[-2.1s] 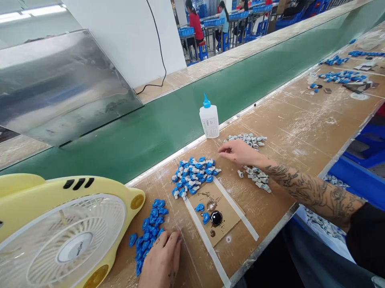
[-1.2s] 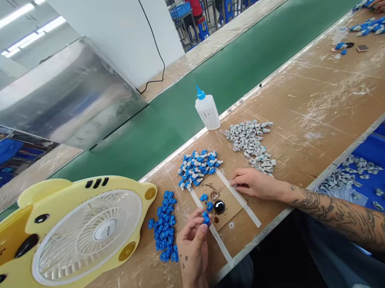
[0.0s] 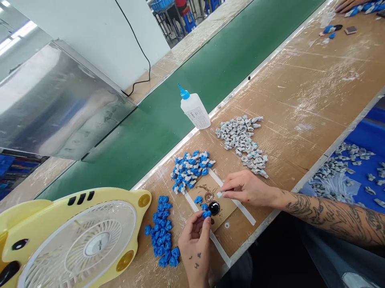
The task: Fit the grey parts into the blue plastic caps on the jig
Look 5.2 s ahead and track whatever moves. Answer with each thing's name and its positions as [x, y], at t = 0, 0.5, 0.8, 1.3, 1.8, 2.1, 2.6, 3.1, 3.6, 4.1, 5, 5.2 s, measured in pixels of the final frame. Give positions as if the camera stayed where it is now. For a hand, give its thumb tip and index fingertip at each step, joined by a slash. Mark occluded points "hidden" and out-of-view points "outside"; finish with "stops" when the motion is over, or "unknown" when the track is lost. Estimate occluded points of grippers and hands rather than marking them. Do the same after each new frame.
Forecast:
blue plastic cap: [207, 214] [206, 218] [201, 217] [200, 164] hidden hidden hidden hidden hidden hidden hidden hidden
small grey part: [220, 194] [209, 214] [205, 216] [203, 162] hidden hidden hidden hidden hidden hidden hidden hidden
blue plastic cap: hidden hidden hidden hidden hidden [166, 204] [166, 206] [196, 215] [198, 225] [207, 216] [207, 211] [206, 212]
small grey part: hidden hidden hidden hidden hidden hidden [221, 171] [212, 203] [216, 200] [216, 198] [209, 199] [206, 206]
left hand: [209, 216]/[204, 213] [207, 219]/[203, 217] [203, 219]/[201, 216] [173, 211]/[173, 202] [163, 202]/[169, 198] [166, 203]/[171, 200] [168, 211]/[172, 206] [196, 218]/[191, 213] [198, 230]/[194, 229] [207, 218]/[205, 214] [207, 212]/[202, 212] [207, 212]/[203, 213]
right hand: [220, 195]/[216, 195] [208, 217]/[207, 217] [204, 217]/[203, 219] [200, 165]/[199, 167] [220, 144]/[218, 146] [225, 148]/[226, 151] [221, 174]/[213, 172] [213, 203]/[211, 205] [215, 200]/[213, 201] [217, 197]/[215, 199] [209, 199]/[207, 199] [207, 207]/[205, 208]

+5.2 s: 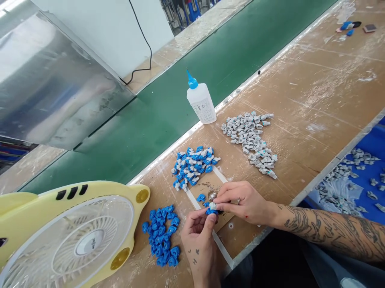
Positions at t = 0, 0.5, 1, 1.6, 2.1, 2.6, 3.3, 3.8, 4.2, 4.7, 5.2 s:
blue plastic cap: [211, 211] [208, 212] [201, 207] [196, 206] [192, 210] [195, 177] hidden hidden hidden hidden hidden
small grey part: [212, 206] [209, 210] [203, 205] [198, 202] [194, 211] [200, 174] hidden hidden hidden hidden hidden
blue plastic cap: hidden hidden hidden hidden hidden hidden [166, 211] [177, 214] [187, 217] [202, 221] [207, 220]
small grey part: hidden hidden hidden hidden hidden hidden hidden hidden [226, 165] [228, 196] [226, 197]
left hand: [213, 212]/[207, 212] [210, 213]/[206, 211] [197, 215]/[194, 203] [197, 210]/[201, 199] [199, 211]/[206, 204] [174, 211]/[175, 198] [170, 211]/[173, 205] unknown
right hand: [214, 207]/[210, 207] [211, 211]/[209, 212] [203, 208]/[204, 208] [196, 204]/[200, 204] [194, 215]/[197, 216] [197, 173]/[199, 173] [199, 140]/[199, 144] [231, 142]/[233, 146] [228, 164]/[221, 167] [227, 202]/[221, 194] [225, 199]/[223, 198]

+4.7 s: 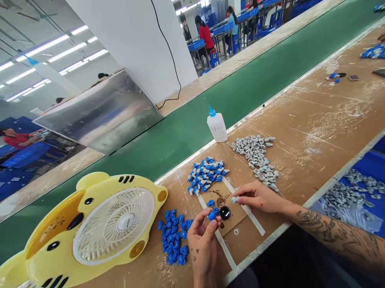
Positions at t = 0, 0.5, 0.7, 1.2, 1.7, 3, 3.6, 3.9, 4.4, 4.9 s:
blue plastic cap: [212, 215] [216, 219] [219, 216] [221, 214] [218, 209] hidden hidden hidden hidden hidden
small grey part: [235, 199] [233, 199] [230, 198] [230, 199] [221, 205] hidden hidden hidden hidden hidden
blue plastic cap: hidden hidden hidden hidden hidden hidden [212, 214] [211, 215] [217, 219] [222, 215]
small grey part: hidden hidden hidden hidden hidden hidden [242, 183] [234, 200] stops
left hand: [215, 219]/[209, 214] [215, 218]/[213, 212] [219, 220]/[221, 213] [222, 217]/[220, 211] [221, 208]/[217, 209] [189, 217]/[197, 217] [214, 216]/[211, 212] [211, 216]/[208, 212] [218, 220]/[216, 215] [221, 217]/[223, 211]
right hand: [233, 202]/[228, 199] [232, 199]/[230, 201] [231, 197]/[229, 200] [230, 197]/[229, 201] [222, 204]/[220, 209] [251, 167]/[253, 173] [240, 184]/[236, 186] [231, 202]/[233, 203] [235, 204]/[234, 206] [235, 202]/[234, 203]

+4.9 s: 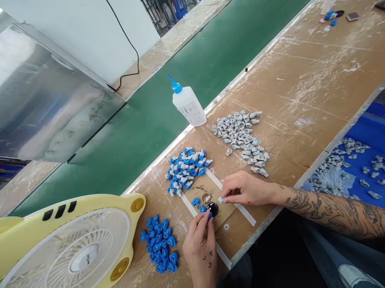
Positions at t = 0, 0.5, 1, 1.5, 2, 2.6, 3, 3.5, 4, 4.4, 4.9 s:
blue plastic cap: [209, 215] [209, 215] [203, 212] [167, 179] hidden hidden hidden hidden hidden hidden hidden
small grey part: [221, 200] [212, 209] [206, 211] [171, 176] hidden hidden hidden hidden hidden hidden hidden
blue plastic cap: hidden hidden hidden hidden [146, 227] [161, 225] [159, 227] [197, 222] [200, 230] [208, 218] [204, 217]
small grey part: hidden hidden hidden hidden hidden [222, 183] [225, 180] [220, 190] [221, 198] [220, 198] [215, 204]
left hand: [208, 219]/[210, 210] [209, 216]/[204, 213] [206, 213]/[203, 207] [164, 182]/[166, 179] [150, 217]/[154, 211] [163, 224]/[166, 218] [159, 229]/[161, 219] [196, 225]/[193, 217] [198, 234]/[196, 231] [209, 221]/[206, 213] [206, 218]/[199, 216]
right hand: [221, 202]/[221, 202] [212, 210]/[208, 211] [205, 213]/[203, 212] [234, 151]/[233, 157] [228, 156]/[232, 159] [223, 183]/[222, 188] [227, 177]/[224, 182] [221, 190]/[218, 191] [222, 198]/[221, 201] [222, 198]/[219, 201] [217, 204]/[214, 205]

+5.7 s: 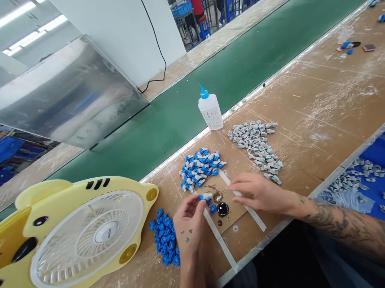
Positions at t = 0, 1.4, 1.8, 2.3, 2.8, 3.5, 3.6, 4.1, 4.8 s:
blue plastic cap: hidden [183, 224] [187, 230] [212, 222] [220, 213] [220, 215] [220, 216] [187, 190] hidden
small grey part: hidden [257, 193] [245, 194] [239, 196] [235, 198] [225, 209] [225, 213] [192, 188] hidden
small grey part: hidden hidden hidden [271, 175] [271, 175] [271, 175] [271, 175] [268, 178] [262, 183]
left hand: [204, 200]/[199, 196] [183, 228]/[188, 222] [188, 232]/[189, 222] [213, 223]/[209, 219] [220, 215]/[219, 210] [222, 215]/[216, 215] [222, 216]/[217, 216] [190, 192]/[186, 188] [178, 224]/[186, 218]
right hand: [232, 196]/[225, 192] [252, 196]/[249, 197] [243, 196]/[241, 196] [240, 195]/[240, 202] [237, 198]/[236, 203] [227, 211]/[221, 213] [225, 213]/[221, 215] [245, 186]/[239, 188] [257, 184]/[253, 185]

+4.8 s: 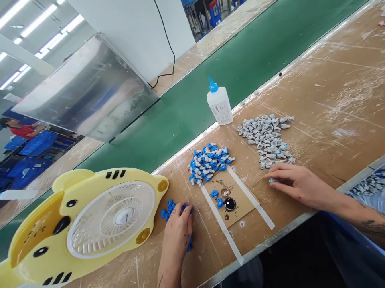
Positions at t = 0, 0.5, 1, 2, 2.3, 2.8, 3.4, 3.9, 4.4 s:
blue plastic cap: [185, 208] [202, 211] [225, 206] [227, 207] [224, 204] [189, 178] hidden hidden hidden
small grey part: [272, 181] [251, 189] [251, 194] [232, 205] [230, 203] [195, 177] hidden hidden hidden
blue plastic cap: hidden hidden hidden hidden hidden hidden [174, 208] [191, 204] [227, 207]
small grey part: hidden hidden hidden hidden hidden hidden [256, 159] [248, 180] [241, 187]
left hand: [186, 214]/[194, 209] [198, 214]/[196, 205] [225, 209]/[225, 203] [229, 207]/[222, 201] [227, 205]/[222, 199] [191, 179]/[190, 174] [179, 197]/[181, 193] [194, 204]/[193, 198] [227, 211]/[229, 203]
right hand: [267, 181]/[262, 182] [248, 192]/[244, 187] [252, 193]/[246, 196] [234, 207]/[230, 211] [231, 204]/[228, 208] [261, 168]/[258, 170] [262, 163]/[261, 169] [246, 182]/[240, 177] [244, 187]/[239, 188]

